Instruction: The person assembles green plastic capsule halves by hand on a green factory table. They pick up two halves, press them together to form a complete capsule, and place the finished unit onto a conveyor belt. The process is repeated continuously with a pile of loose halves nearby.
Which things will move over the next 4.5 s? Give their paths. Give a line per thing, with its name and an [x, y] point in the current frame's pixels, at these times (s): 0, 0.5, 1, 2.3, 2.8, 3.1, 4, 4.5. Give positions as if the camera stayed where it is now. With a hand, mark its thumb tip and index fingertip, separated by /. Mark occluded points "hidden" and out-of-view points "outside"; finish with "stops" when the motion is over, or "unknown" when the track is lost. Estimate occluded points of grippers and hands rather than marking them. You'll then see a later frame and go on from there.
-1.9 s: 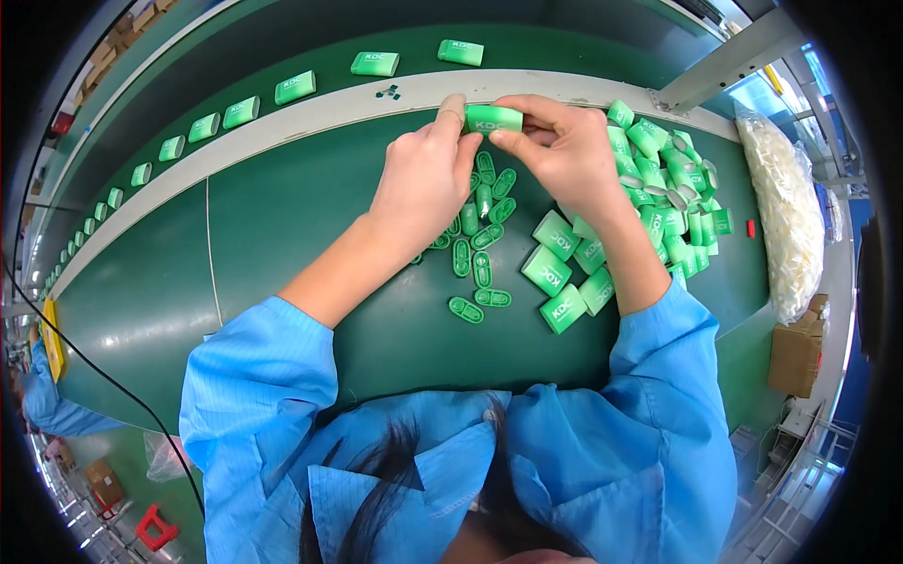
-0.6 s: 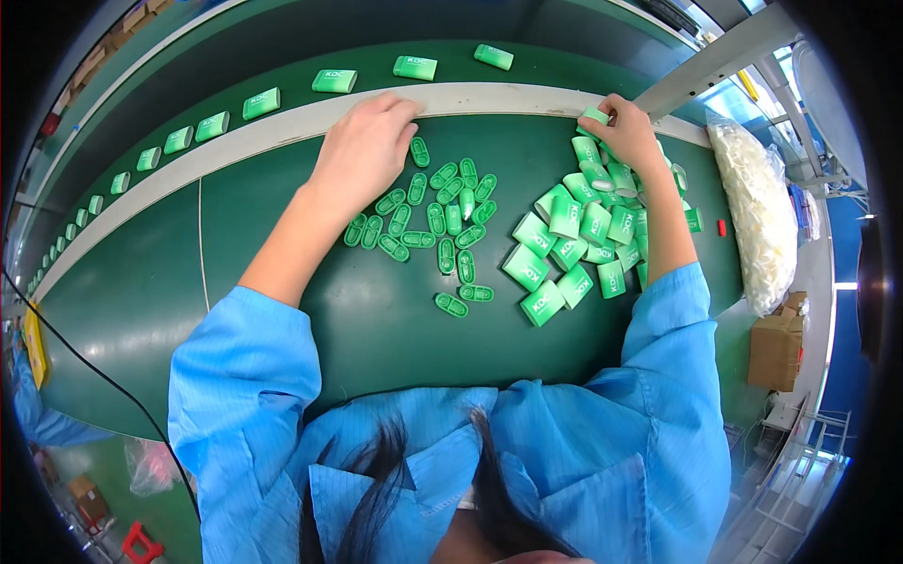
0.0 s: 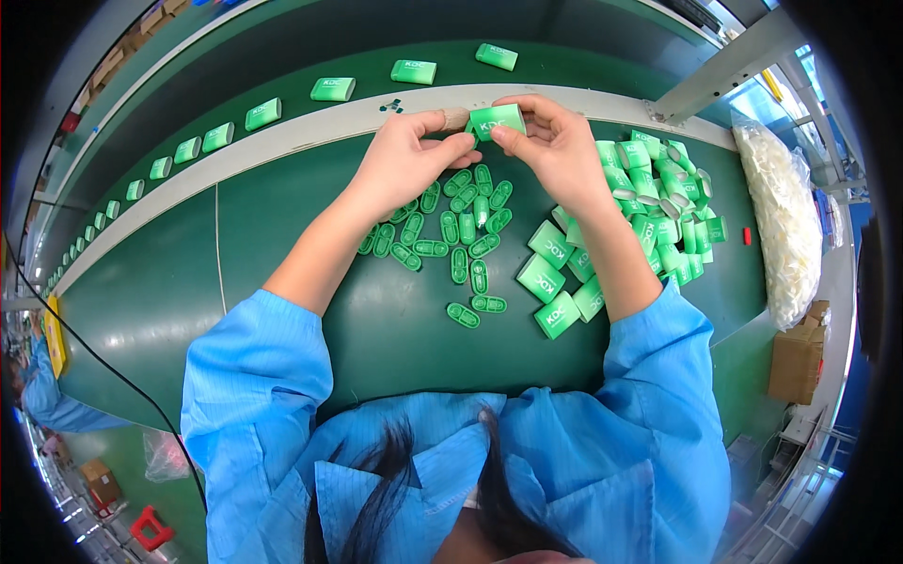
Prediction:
green KDC shell: [498, 121] [495, 128] [489, 133] [494, 63] stops
green KDC shell: [550, 244] [550, 244] [550, 244] [562, 233] [503, 111] [502, 106] [500, 123] [490, 127]
left hand: [471, 137]/[472, 116] [469, 136]/[461, 115] [470, 149]/[464, 111] [466, 196]/[473, 154] [473, 124]/[463, 107] [467, 115]/[471, 105] [472, 134]/[472, 113] [475, 150]/[463, 103]
right hand: [494, 131]/[495, 109] [495, 134]/[491, 115] [492, 144]/[496, 119] [571, 239]/[566, 211] [505, 119]/[503, 98] [509, 107]/[499, 97] [502, 135]/[500, 109] [497, 140]/[499, 114]

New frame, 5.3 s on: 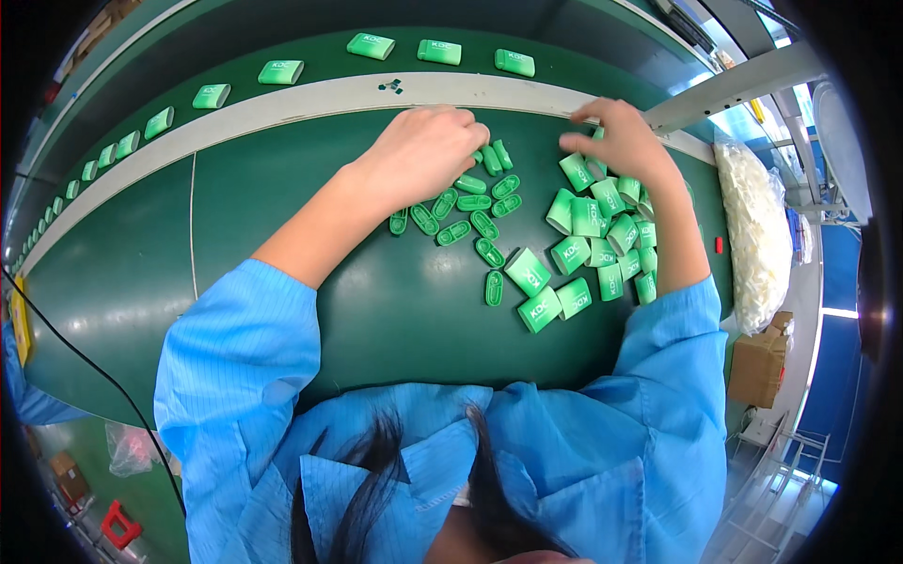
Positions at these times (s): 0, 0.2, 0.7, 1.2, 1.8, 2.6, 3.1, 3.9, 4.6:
green KDC shell: [577, 171] [571, 167] [504, 117] [505, 117] [493, 110] [443, 43] stops
green KDC shell: [562, 210] [562, 210] [562, 210] [562, 210] [562, 210] [530, 181] [516, 127] [504, 127] [498, 125]
green oval end cap: hidden [461, 128] [464, 105] [476, 110] hidden hidden hidden hidden hidden
green oval end cap: [502, 155] [502, 155] [502, 155] [502, 155] [502, 155] [505, 154] [474, 128] [475, 119] [470, 121]
left hand: [464, 157]/[475, 140] [467, 135]/[480, 111] [468, 114]/[472, 101] [476, 125]/[476, 102] [471, 128]/[468, 85] [474, 156]/[488, 148] [475, 130]/[480, 120] [473, 130]/[474, 110] [466, 143]/[469, 100]
right hand: [570, 138]/[578, 109] [562, 174]/[572, 145] [514, 120]/[505, 107] [511, 125]/[508, 107] [503, 119]/[508, 102] [553, 201]/[526, 165] [518, 122]/[513, 108] [504, 137]/[498, 114] [500, 138]/[500, 112]

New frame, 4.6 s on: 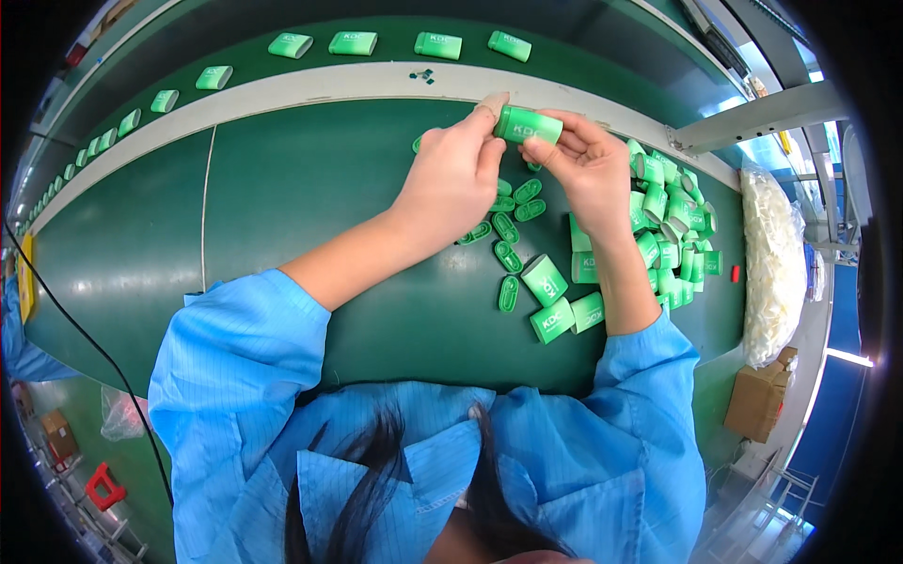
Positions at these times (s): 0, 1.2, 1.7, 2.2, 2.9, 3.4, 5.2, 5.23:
green KDC shell: [532, 127] [443, 45] stops
green KDC shell: hidden [595, 137] [542, 133] [538, 130] [552, 60] [491, 50] stops
green KDC shell: hidden [610, 227] [610, 227] [610, 227] [610, 227] [611, 221] [549, 132] [547, 134]
left hand: [496, 142]/[503, 97] [520, 125]/[524, 114] [509, 130]/[512, 108] [505, 140]/[511, 104] [516, 182]/[548, 190] [509, 186]/[515, 177] [509, 128]/[515, 108] [510, 129]/[515, 108]
right hand: [531, 140]/[534, 113] [570, 143]/[572, 125] [535, 141]/[532, 120] [533, 144]/[533, 116] [558, 59]/[564, 52] [602, 222]/[614, 196] [535, 142]/[530, 116] [534, 143]/[530, 117]

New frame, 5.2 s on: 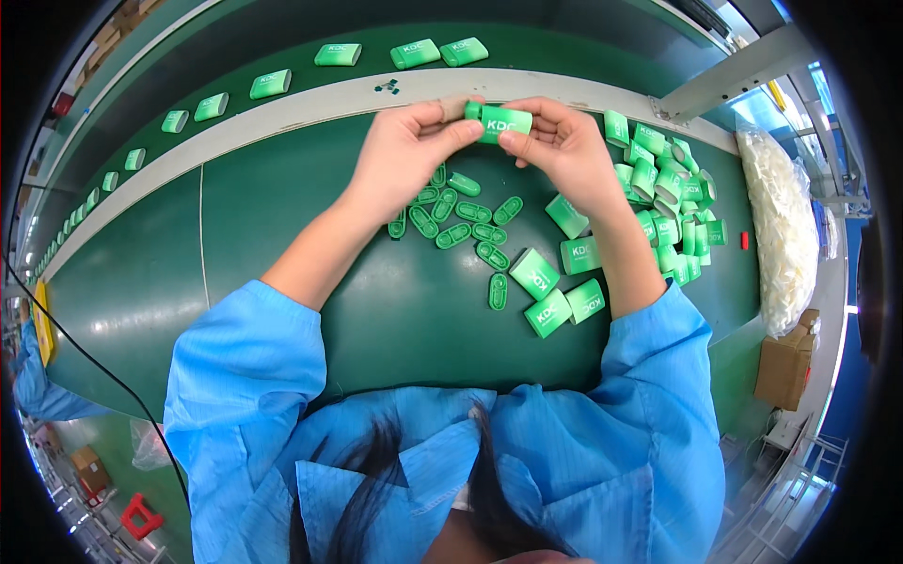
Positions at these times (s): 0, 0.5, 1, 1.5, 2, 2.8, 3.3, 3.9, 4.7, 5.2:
green KDC shell: [506, 125] [502, 125] [494, 129] [522, 48] [458, 51] stops
green KDC shell: [567, 216] [567, 216] [567, 216] [567, 216] [564, 173] [505, 128] [500, 129] [529, 53] [488, 57] [488, 57]
green KDC shell: [535, 274] [535, 274] [535, 274] [535, 274] [535, 274] [535, 274] [535, 274] [535, 274] [528, 183] [507, 125]
green oval end cap: hidden hidden hidden hidden [440, 128] [477, 122] [475, 125] hidden hidden hidden
left hand: [477, 126]/[481, 104] [482, 139]/[478, 117] [481, 143]/[472, 117] [402, 123]/[422, 111] [442, 138]/[446, 113] [476, 138]/[479, 104] [473, 144]/[475, 107] [416, 126]/[417, 113] [474, 125]/[483, 105] [468, 119]/[476, 106]
right hand: [505, 136]/[498, 111] [509, 139]/[504, 109] [506, 140]/[508, 112] [546, 56]/[557, 43] [546, 188]/[555, 157] [503, 140]/[498, 115] [501, 142]/[501, 112] [536, 53]/[542, 46] [534, 192]/[528, 169] [516, 134]/[511, 116]

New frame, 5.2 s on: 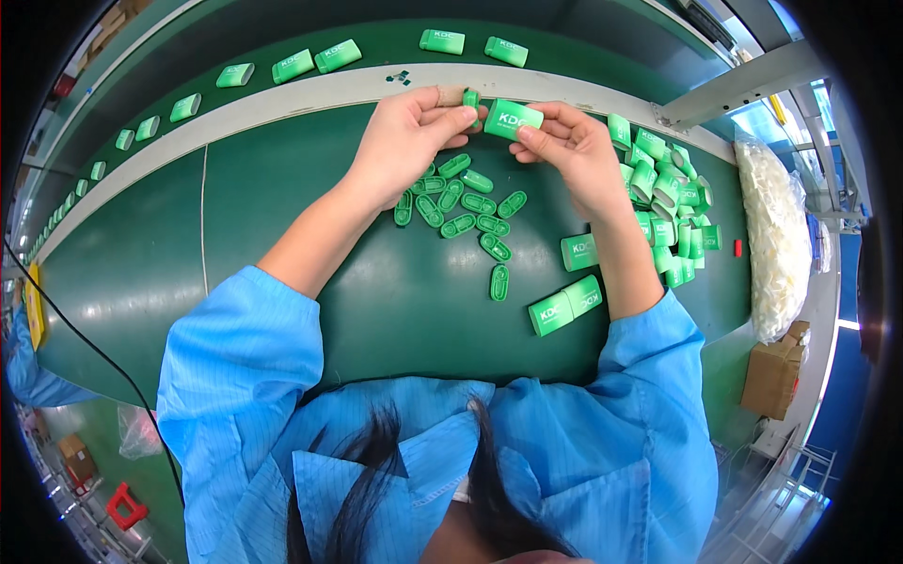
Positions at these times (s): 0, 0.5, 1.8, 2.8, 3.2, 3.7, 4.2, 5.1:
green KDC shell: [514, 121] [513, 127] [412, 47] stops
green KDC shell: [550, 313] [550, 313] [550, 314] [509, 126] [511, 122] [510, 130] [513, 124] [483, 49]
green oval end cap: [470, 104] [488, 119] hidden hidden hidden hidden hidden hidden
green oval end cap: hidden hidden [491, 190] [491, 190] [491, 190] [491, 190] [491, 190] [499, 161]
left hand: [474, 113]/[481, 101] [483, 132]/[483, 105] [477, 139]/[497, 109] [476, 134]/[485, 111] [474, 131]/[478, 104] [476, 128]/[481, 106] [486, 133]/[489, 98] [493, 184]/[483, 184]
right hand: [521, 131]/[516, 113] [520, 139]/[519, 112] [561, 325]/[542, 286] [509, 143]/[510, 111] [513, 141]/[517, 113] [505, 139]/[499, 122] [514, 140]/[511, 115] [561, 81]/[570, 72]

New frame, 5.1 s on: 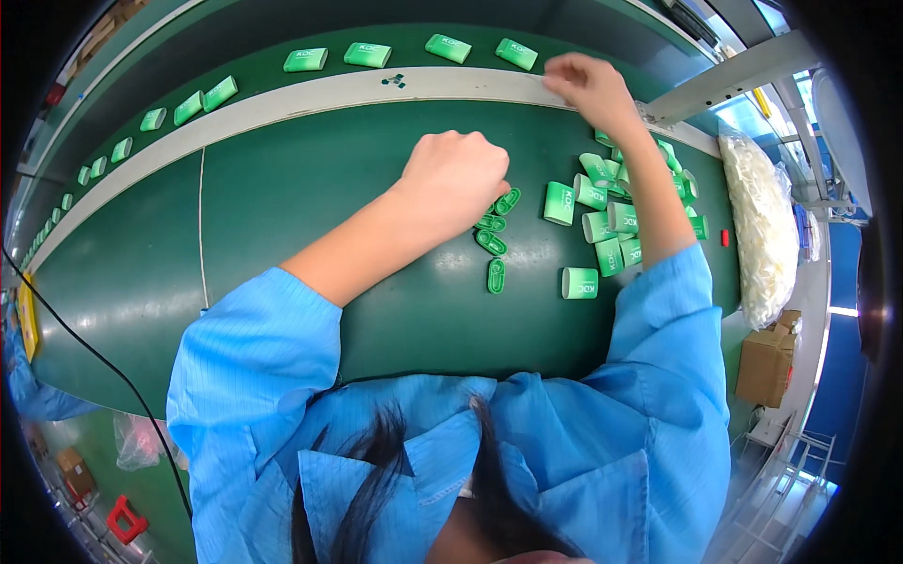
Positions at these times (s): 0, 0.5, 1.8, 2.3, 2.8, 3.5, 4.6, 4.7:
green KDC shell: [559, 203] [552, 183] [501, 128] [535, 58] stops
green KDC shell: [590, 193] [590, 193] [590, 193] [590, 193] [593, 187] [517, 116] [504, 120] [502, 112]
green oval end cap: hidden hidden hidden hidden [483, 131] [476, 105] [484, 121] [481, 113]
left hand: [483, 181]/[474, 181] [487, 150]/[487, 128] [483, 147]/[478, 101] [426, 165]/[430, 143] [486, 140]/[496, 118] [478, 116]/[483, 103] [479, 134]/[485, 111] [478, 133]/[484, 110]
right hand: [546, 81]/[555, 72] [539, 188]/[551, 173] [506, 132]/[511, 113] [557, 61]/[564, 53] [591, 196]/[589, 172] [516, 131]/[511, 115] [514, 130]/[513, 111] [513, 125]/[511, 106]

